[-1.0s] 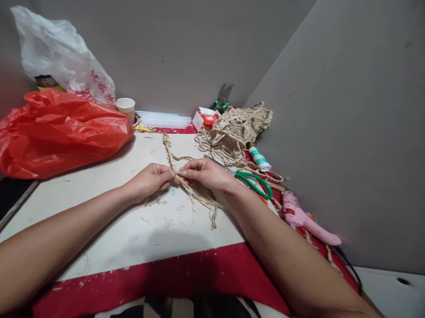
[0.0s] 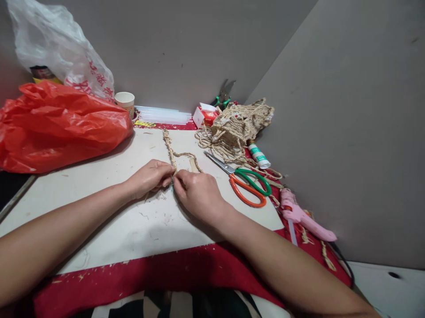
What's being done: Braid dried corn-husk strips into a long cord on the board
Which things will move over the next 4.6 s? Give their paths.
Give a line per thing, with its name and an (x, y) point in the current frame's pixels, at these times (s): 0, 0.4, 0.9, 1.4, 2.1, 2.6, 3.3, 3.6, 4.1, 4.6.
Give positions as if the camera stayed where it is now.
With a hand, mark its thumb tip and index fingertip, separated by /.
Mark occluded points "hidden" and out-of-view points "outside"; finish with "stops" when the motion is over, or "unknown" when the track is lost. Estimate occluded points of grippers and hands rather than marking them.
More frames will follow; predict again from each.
left hand: (174, 172)/(165, 184) (179, 173)/(175, 182) (179, 173)/(173, 182) (178, 173)/(178, 181) (176, 173)/(177, 182) (177, 173)/(178, 181) (176, 173)/(164, 181) (177, 173)/(165, 182) (177, 174)/(173, 184) (177, 174)/(174, 184)
right hand: (177, 179)/(179, 185) (173, 189)/(178, 194) (177, 177)/(178, 186) (196, 158)/(201, 166) (195, 165)/(196, 166) (198, 156)/(198, 157) (182, 178)/(181, 180) (180, 177)/(183, 178) (179, 177)/(176, 174) (178, 176)/(178, 185)

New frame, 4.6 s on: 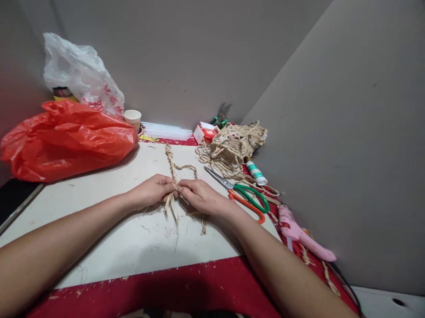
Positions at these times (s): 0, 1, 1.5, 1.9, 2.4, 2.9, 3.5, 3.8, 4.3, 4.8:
left hand: (179, 188)/(176, 197) (178, 192)/(169, 198) (172, 192)/(171, 197) (177, 196)/(175, 205) (183, 204)/(185, 199) (177, 187)/(179, 189) (179, 187)/(175, 197) (180, 189)/(176, 197) (180, 188)/(178, 197) (180, 188)/(174, 196)
right hand: (180, 189)/(180, 198) (181, 190)/(187, 197) (177, 190)/(180, 197) (177, 191)/(178, 196) (174, 192)/(176, 199) (178, 188)/(179, 193) (179, 192)/(181, 197) (179, 191)/(182, 199) (182, 190)/(188, 196) (178, 188)/(182, 201)

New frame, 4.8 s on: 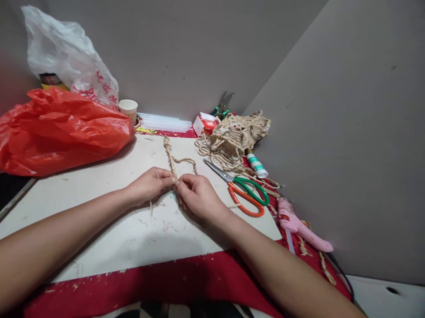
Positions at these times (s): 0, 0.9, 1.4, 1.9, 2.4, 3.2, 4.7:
left hand: (178, 181)/(171, 189) (178, 180)/(178, 190) (176, 180)/(178, 190) (177, 181)/(169, 190) (176, 182)/(174, 192) (176, 183)/(175, 191) (173, 196)/(177, 196)
right hand: (176, 181)/(180, 195) (196, 199)/(197, 198) (203, 220)/(202, 224) (175, 188)/(178, 181) (180, 183)/(182, 187) (178, 182)/(182, 192) (172, 188)/(181, 197)

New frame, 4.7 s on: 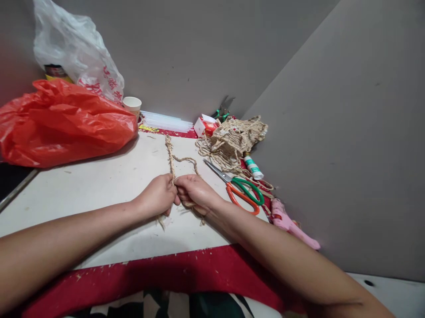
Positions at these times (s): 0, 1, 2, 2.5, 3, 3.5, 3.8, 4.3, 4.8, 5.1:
left hand: (176, 192)/(180, 192) (177, 184)/(177, 191) (177, 184)/(173, 190) (182, 183)/(173, 188) (185, 180)/(179, 186) (182, 182)/(181, 189) (180, 187)/(178, 198) (187, 196)/(189, 198) (181, 183)/(181, 187) (180, 183)/(180, 190)
right hand: (175, 184)/(184, 193) (176, 182)/(183, 189) (185, 183)/(188, 193) (180, 186)/(179, 195) (190, 173)/(190, 181) (179, 178)/(191, 189) (179, 182)/(183, 191) (177, 183)/(181, 193) (180, 181)/(184, 188) (181, 183)/(184, 189)

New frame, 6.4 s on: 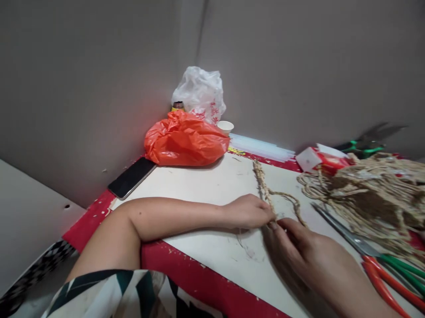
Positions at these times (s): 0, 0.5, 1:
braided corn-husk cord: (267, 198) (277, 197) (281, 200)
left hand: (269, 215)/(268, 225) (286, 215)/(273, 220) (289, 219)/(276, 223)

